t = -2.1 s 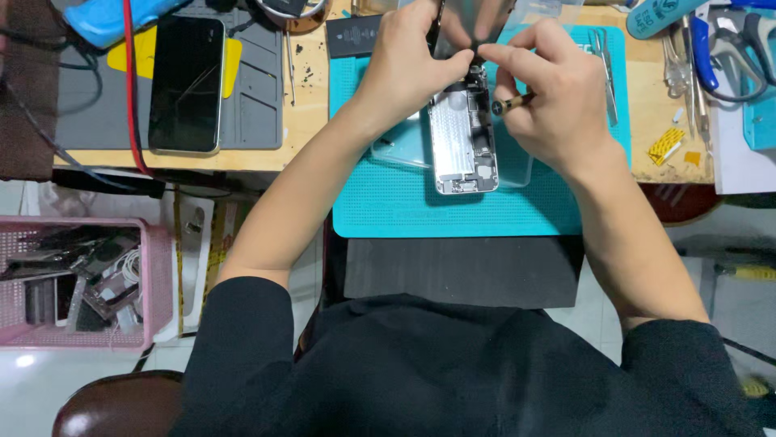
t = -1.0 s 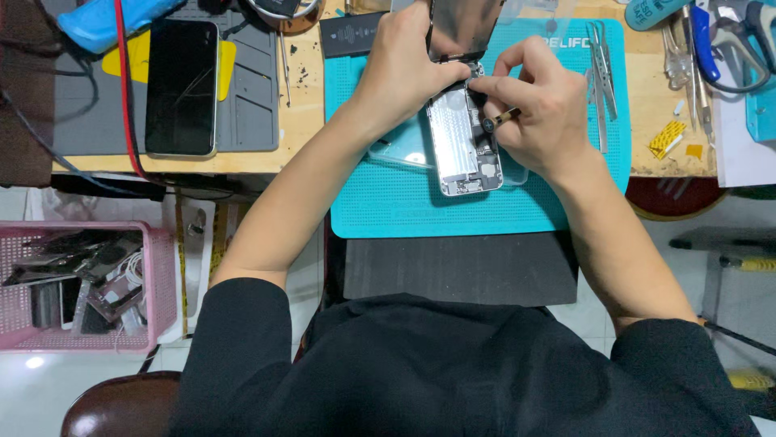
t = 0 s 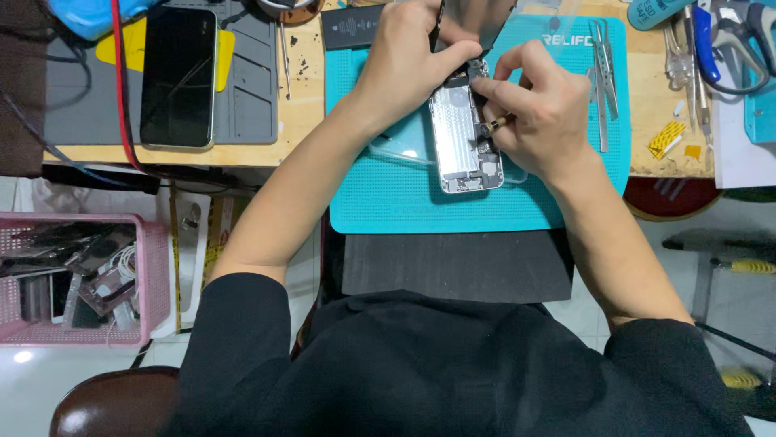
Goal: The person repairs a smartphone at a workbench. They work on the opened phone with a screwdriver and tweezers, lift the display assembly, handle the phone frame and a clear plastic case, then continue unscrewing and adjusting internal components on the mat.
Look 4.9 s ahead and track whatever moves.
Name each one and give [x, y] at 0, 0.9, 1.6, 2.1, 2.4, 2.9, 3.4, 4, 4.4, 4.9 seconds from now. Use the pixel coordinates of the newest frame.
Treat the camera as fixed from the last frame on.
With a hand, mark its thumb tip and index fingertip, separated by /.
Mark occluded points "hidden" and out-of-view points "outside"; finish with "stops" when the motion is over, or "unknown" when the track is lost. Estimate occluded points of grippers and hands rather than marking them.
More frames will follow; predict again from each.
silver iPhone with black screen: [464, 121] [447, 140] [541, 159] [500, 149] [488, 147] [489, 146] [483, 134] [532, 115] [557, 112] [555, 122]
gold precision screwdriver: [497, 125] [463, 157] [751, 114] [738, 116] [728, 117] stops
left hand: [476, 45]/[465, 29] [456, 74]/[449, 59] [546, 92]/[536, 85] [497, 85]/[491, 79] [492, 95]/[490, 79] [496, 81]/[496, 70] [486, 70]/[483, 60] [510, 69]/[517, 49] [502, 60]/[547, 16] [531, 50]/[538, 20]
right hand: [497, 99]/[478, 86] [470, 122]/[467, 118] [707, 116]/[711, 105] [567, 130]/[556, 109] [509, 129]/[502, 110] [511, 130]/[509, 113] [507, 116]/[505, 105] [620, 51]/[628, 30] [611, 146]/[621, 98] [591, 186]/[592, 128]

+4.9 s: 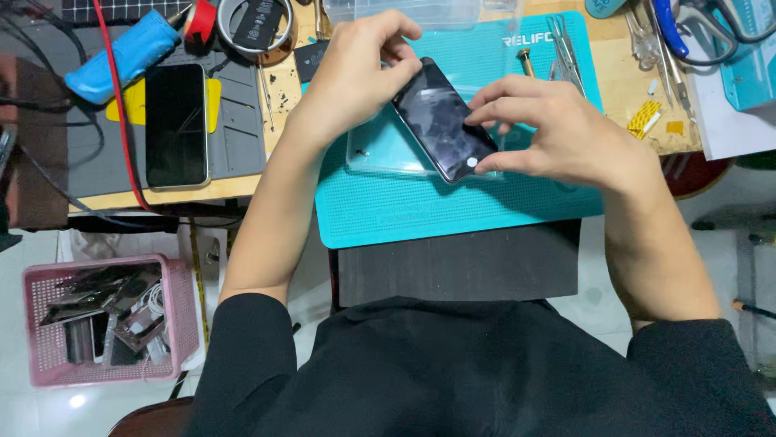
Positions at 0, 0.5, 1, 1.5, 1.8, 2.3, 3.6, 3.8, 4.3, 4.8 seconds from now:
silver iPhone with black screen: [443, 120] [444, 114] [448, 68] [415, 70] [422, 63] [399, 94] [421, 124] [405, 116] [381, 112] [378, 87]
left hand: [413, 61]/[413, 36] [417, 54]/[411, 21] [374, 55]/[410, 21] [353, 79]/[375, 36] [335, 67]/[353, 35] [400, 99]/[341, 73] [412, 120]/[410, 84] [415, 112]/[412, 83] [366, 84]/[359, 64] [388, 98]/[370, 68]
right hand: [479, 173]/[471, 122] [452, 182]/[463, 90] [490, 126]/[493, 30] [462, 116]/[457, 18] [517, 36]/[494, 9] [483, 110]/[462, 83] [447, 123]/[456, 100] [433, 112]/[442, 87] [397, 116]/[409, 89] [402, 98]/[405, 69]

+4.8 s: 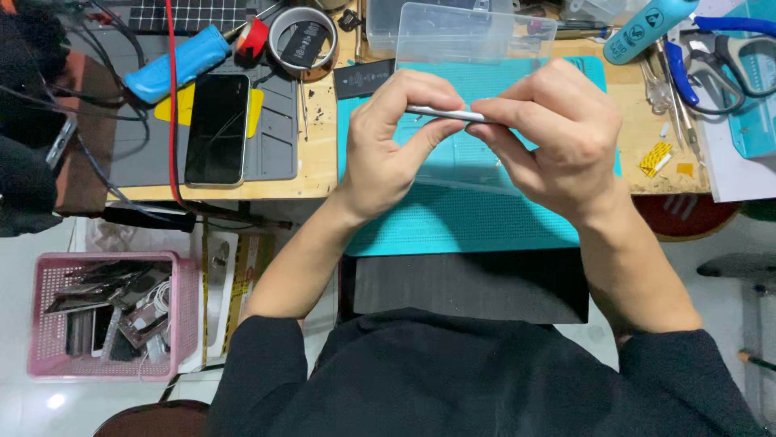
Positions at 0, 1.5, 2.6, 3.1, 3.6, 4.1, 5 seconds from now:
silver iPhone with black screen: [455, 115] [480, 120] [490, 112] [486, 115] [474, 82] [476, 89] [398, 48]
left hand: [459, 123]/[451, 102] [469, 132]/[476, 106] [461, 120]/[456, 97] [467, 120]/[458, 105] [457, 101]/[450, 63] [458, 97]/[458, 71] [372, 23]/[367, 18]
right hand: [469, 124]/[479, 105] [497, 129]/[507, 106] [520, 113]/[509, 97] [511, 107]/[509, 99] [515, 91]/[519, 83] [500, 95]/[514, 80] [507, 117]/[498, 110]

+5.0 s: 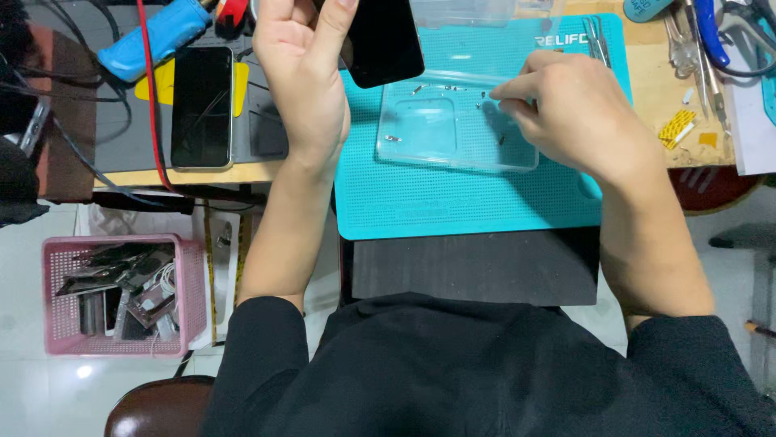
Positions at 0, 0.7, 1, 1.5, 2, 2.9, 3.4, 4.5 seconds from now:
silver iPhone with black screen: [378, 30] [374, 36] [374, 40] [351, 41] [322, 40] [294, 37] [280, 36] [541, 87]
small metal bracket: [501, 141] [501, 141] [486, 139] [460, 96] hidden hidden hidden hidden
left hand: [347, 1]/outside [353, 8]/outside [351, 15]/outside [324, 15]/outside [292, 16]/[282, 2] [260, 16]/[247, 4] [267, 20]/[247, 9] [524, 128]/[542, 28]
right hand: [509, 104]/[499, 96] [500, 115]/[495, 102] [493, 137]/[487, 122] [436, 106]/[439, 95] [369, 136]/[360, 123] [352, 131]/[355, 119] [388, 80]/[384, 66] [562, 137]/[584, 78]

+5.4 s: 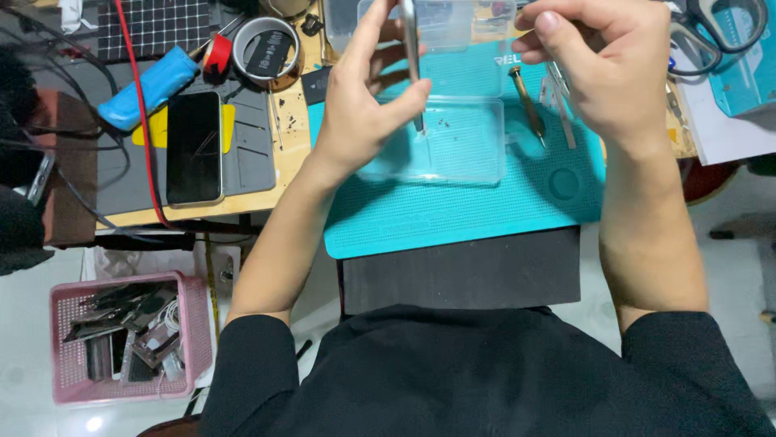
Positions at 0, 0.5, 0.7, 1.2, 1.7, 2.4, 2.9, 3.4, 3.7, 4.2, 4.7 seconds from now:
silver iPhone with black screen: [412, 58] [450, 68] [464, 94] [454, 101] [455, 106] [440, 86] [450, 78] [441, 82] [422, 55] [446, 86] [450, 46]
left hand: [423, 87]/outside [493, 63]/[506, 52] [487, 105]/[500, 83] [450, 104]/[451, 84] [449, 111]/[447, 100] [419, 79]/[430, 67] [429, 81]/[430, 78] [410, 57]/[422, 61] [341, 32]/[356, 12] [417, 102]/[407, 85] [355, 52]/[373, 43]
right hand: [542, 12]/[523, 12] [541, 74]/[538, 58] [531, 86]/[532, 66] [496, 105]/[493, 89] [482, 112]/[492, 99] [470, 82]/[461, 64] [453, 78]/[446, 65] [449, 82]/[447, 46] [438, 80]/[435, 66] [440, 105]/[445, 96] [432, 128]/[450, 39]

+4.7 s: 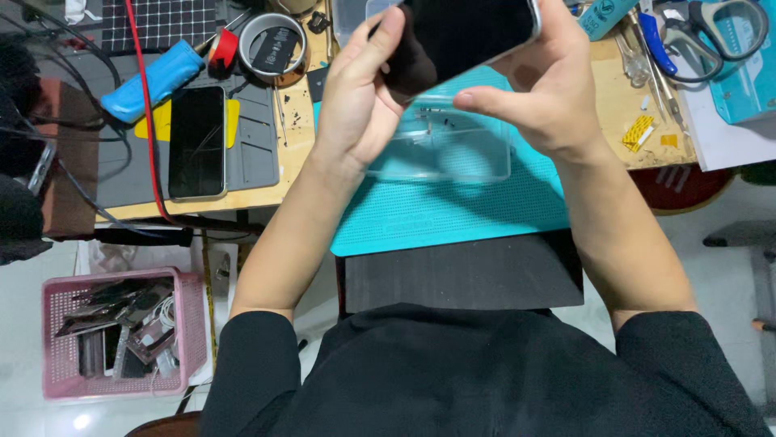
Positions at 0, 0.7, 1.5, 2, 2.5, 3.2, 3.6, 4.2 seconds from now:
silver iPhone with black screen: [458, 39] [438, 120] [426, 126] [440, 137] stops
clear plastic box with hinged lid: [441, 112] [431, 106] [423, 101] [425, 110] [429, 131] [440, 191] [441, 186] [448, 178]
left hand: [381, 23]/[400, 16] [339, 51]/[342, 42] [341, 58]/[334, 38] [356, 40]/[346, 45] [349, 56]/[344, 77] [424, 275]/[401, 252] [427, 274]/[410, 240] [432, 262]/[418, 227]
right hand: [465, 101]/[488, 6] [402, 160]/[392, 121] [382, 165]/[371, 132] [457, 79]/[455, 56] [518, 57]/[518, 70] [465, 279]/[473, 259] [468, 275]/[479, 254] [475, 260]/[490, 230]

